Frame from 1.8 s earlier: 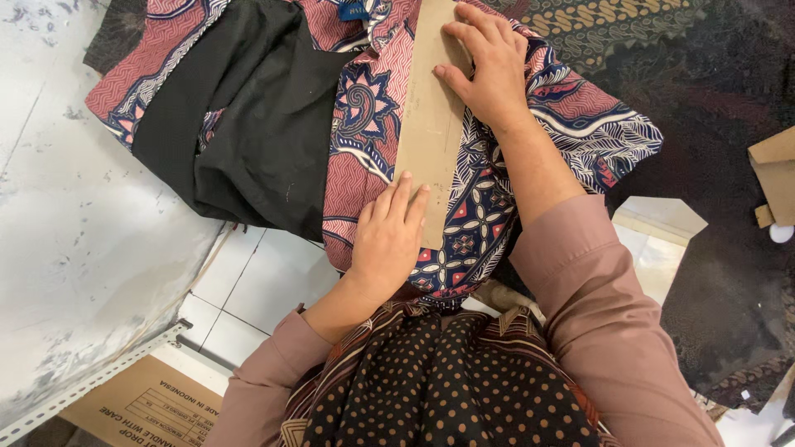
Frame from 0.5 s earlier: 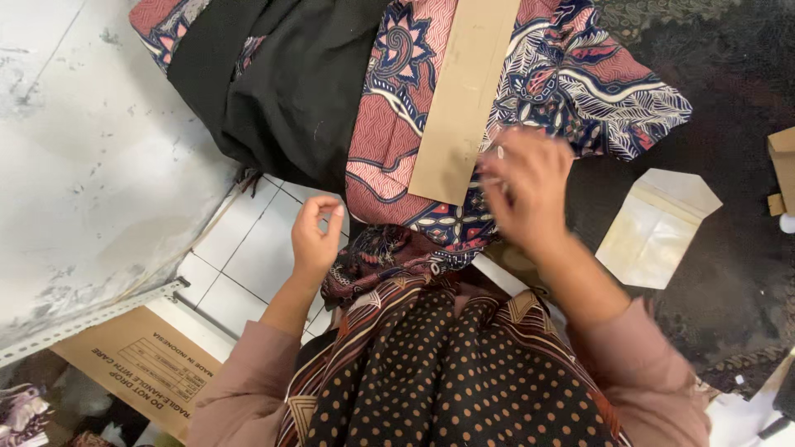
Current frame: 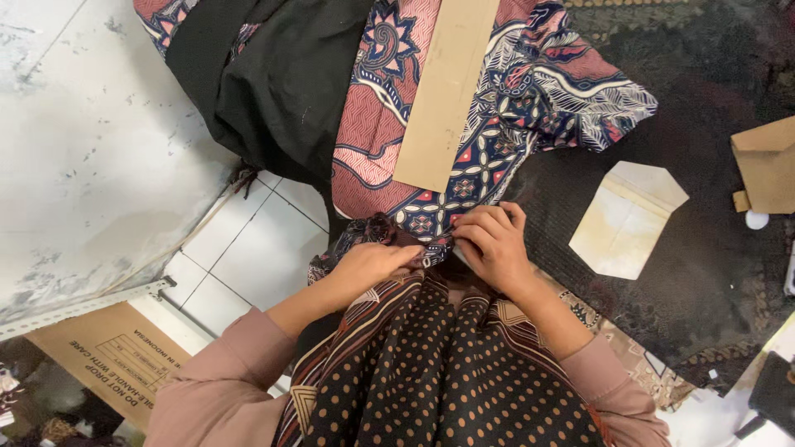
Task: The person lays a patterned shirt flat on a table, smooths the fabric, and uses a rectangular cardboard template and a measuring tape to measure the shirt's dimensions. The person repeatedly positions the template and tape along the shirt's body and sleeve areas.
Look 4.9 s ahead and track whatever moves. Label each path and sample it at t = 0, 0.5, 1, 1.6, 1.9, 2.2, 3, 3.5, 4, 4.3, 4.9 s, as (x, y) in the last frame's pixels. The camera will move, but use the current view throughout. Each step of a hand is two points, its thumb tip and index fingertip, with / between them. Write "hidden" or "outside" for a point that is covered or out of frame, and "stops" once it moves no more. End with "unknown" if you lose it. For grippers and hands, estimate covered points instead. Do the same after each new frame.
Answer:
patterned batik shirt: (379, 112) (388, 104) (380, 108) (383, 102) (379, 100) (392, 83) stops
long rectangular cardboard template: (447, 81) (447, 81) (447, 81) (445, 80) (446, 81) (454, 96) (655, 169) outside (780, 174) (788, 172) (788, 172)
left hand: (410, 275)/(420, 248) (341, 168)/(321, 157) (334, 169)/(324, 166) (393, 169)/(374, 177) (392, 170)/(375, 179) (422, 196)/(411, 196) outside outside (391, 237)/(401, 217) (427, 150)/(420, 105) (441, 154)/(433, 100)
right hand: (458, 241)/(456, 233) (450, 242)/(450, 237) (450, 241)/(449, 234) (448, 239)/(445, 232) (446, 238)/(444, 231) (465, 228)/(465, 205) (609, 214)/(653, 193) (778, 201)/outside (674, 237)/(700, 227) (557, 219)/(564, 203) (453, 155)/(461, 115)

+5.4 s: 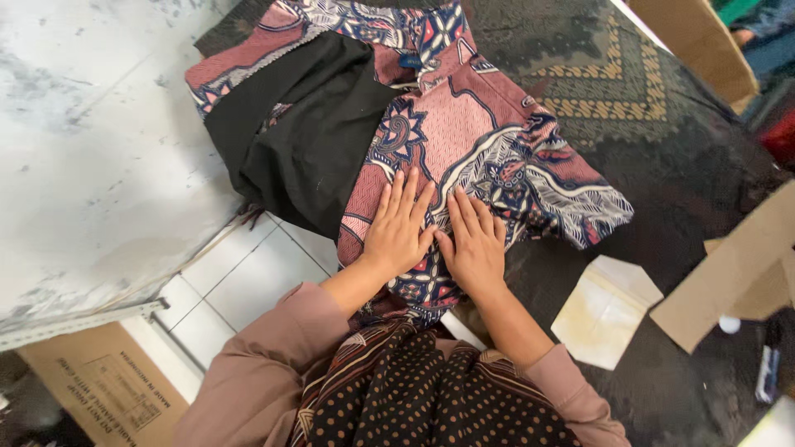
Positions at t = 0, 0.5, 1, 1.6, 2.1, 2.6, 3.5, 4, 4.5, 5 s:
patterned batik shirt: (395, 155) (395, 155) (409, 163) (403, 151) (398, 151) (402, 150) (404, 144) (400, 148) (410, 140) (423, 151)
long rectangular cardboard template: (735, 263) (735, 263) (735, 263) (735, 263) (735, 263) outside (782, 199) outside (730, 123) (730, 123)
short pale measuring strip: hidden hidden hidden hidden hidden hidden hidden (790, 267) (663, 232) (521, 193)
brown cardboard pocket template: (764, 293) (764, 293) (764, 293) (764, 293) (764, 293) (764, 293) (719, 241) outside (794, 223) (794, 223)
left hand: (433, 227)/(428, 181) (440, 219)/(436, 177) (371, 196)/(364, 187) (383, 189)/(375, 188) (377, 187)/(368, 191) (377, 184)/(367, 189) (378, 180)/(366, 188) (376, 181)/(363, 189) (385, 174)/(376, 171) (380, 157)/(384, 153)
right hand: (439, 231)/(453, 197) (451, 229)/(457, 195) (456, 238)/(468, 205) outside outside (725, 244)/outside (744, 215)/(766, 201) outside (792, 246)/outside (559, 214)/(568, 210)

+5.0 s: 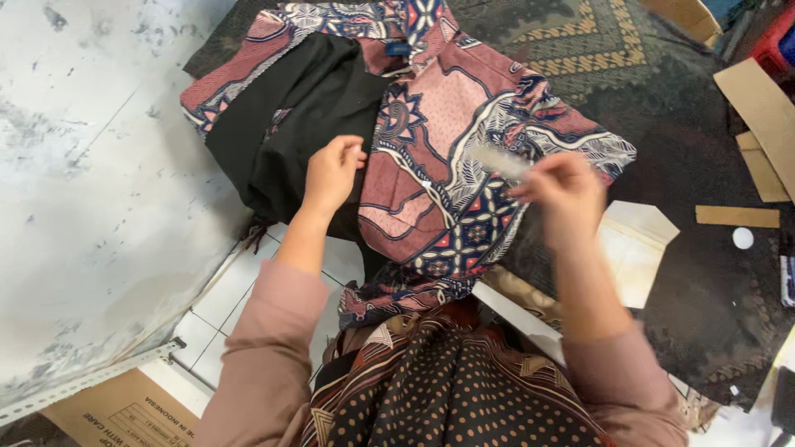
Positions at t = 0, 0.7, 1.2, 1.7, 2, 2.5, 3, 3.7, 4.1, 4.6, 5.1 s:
short pale measuring strip: (499, 161) (403, 151) (401, 149) (399, 148) (399, 147) (399, 149) (398, 149) (399, 149) (403, 148) (412, 134) (416, 134)
left hand: (358, 149)/(361, 144) (376, 143)/(372, 145) (374, 143)/(373, 143) (375, 141)/(373, 143) (375, 141)/(373, 143) (375, 143)/(372, 144) (376, 143)/(373, 145) (375, 143)/(373, 145) (370, 137)/(375, 150) (372, 154)/(388, 159) (387, 138)/(399, 141)
right hand: (539, 176)/(546, 170) (431, 150)/(437, 150) (426, 149)/(432, 150) (423, 147)/(431, 147) (425, 150)/(432, 146) (425, 152)/(431, 147) (424, 153)/(431, 148) (425, 153)/(433, 148) (429, 150)/(434, 149) (439, 142)/(442, 142) (443, 143)/(444, 143)

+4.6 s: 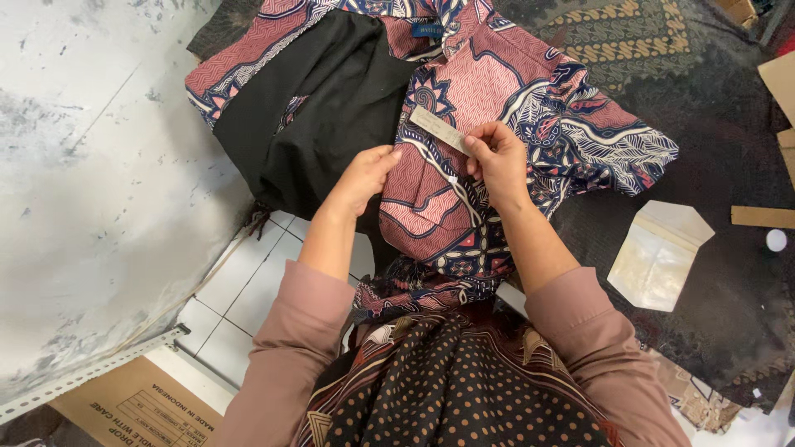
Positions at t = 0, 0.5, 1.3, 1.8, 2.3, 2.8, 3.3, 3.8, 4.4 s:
patterned batik shirt: (422, 137) (422, 136) (417, 142) (417, 142) (418, 136) (410, 136) (410, 136) (410, 136) (414, 151)
short pale measuring strip: (440, 129) (444, 130) (448, 129) (444, 122) (433, 124) (674, 165) (726, 249) (721, 246) outside
left hand: (395, 149)/(410, 154) (410, 132)/(422, 135) (407, 129)/(422, 131) (392, 118)/(403, 126) (390, 112)/(402, 119) (394, 129)/(378, 97) outside outside (444, 314)/(440, 291)
right hand: (468, 138)/(471, 139) (472, 140)/(473, 140) (472, 141)/(472, 140) (471, 125)/(469, 125) (459, 125)/(458, 124) (679, 204)/(698, 199) (733, 275)/(738, 276) (728, 271)/(732, 271) (739, 253)/(767, 243)

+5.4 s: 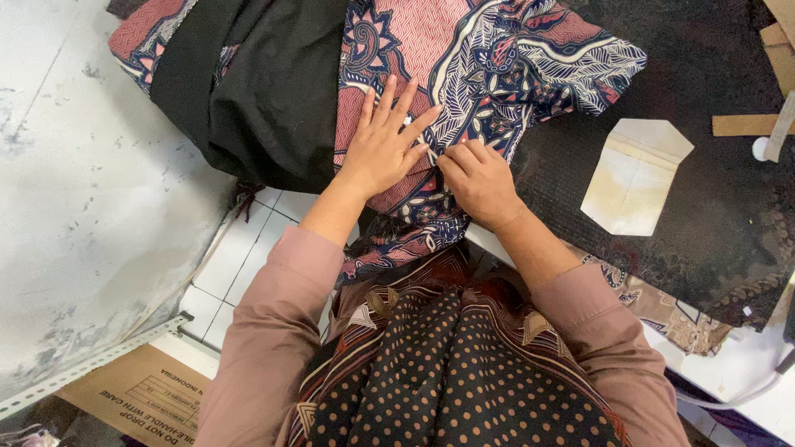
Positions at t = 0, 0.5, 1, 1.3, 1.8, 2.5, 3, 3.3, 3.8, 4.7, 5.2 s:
left hand: (427, 147)/(440, 107) (428, 150)/(438, 105) (427, 156)/(424, 98) (410, 142)/(409, 92) (347, 112)/(340, 69) (413, 136)/(396, 84) (320, 128)/(324, 118) (371, 164)/(365, 169) (382, 164)/(371, 175) (375, 164)/(365, 159) (336, 210)/(321, 184)
right hand: (445, 173)/(438, 159) (443, 168)/(439, 153) (437, 147)/(442, 110) (427, 153)/(437, 103) (444, 152)/(462, 100) (432, 161)/(446, 109) (431, 159)/(445, 109) (431, 159)/(444, 109) (422, 146)/(429, 97) (383, 148)/(390, 87) (433, 151)/(438, 100)

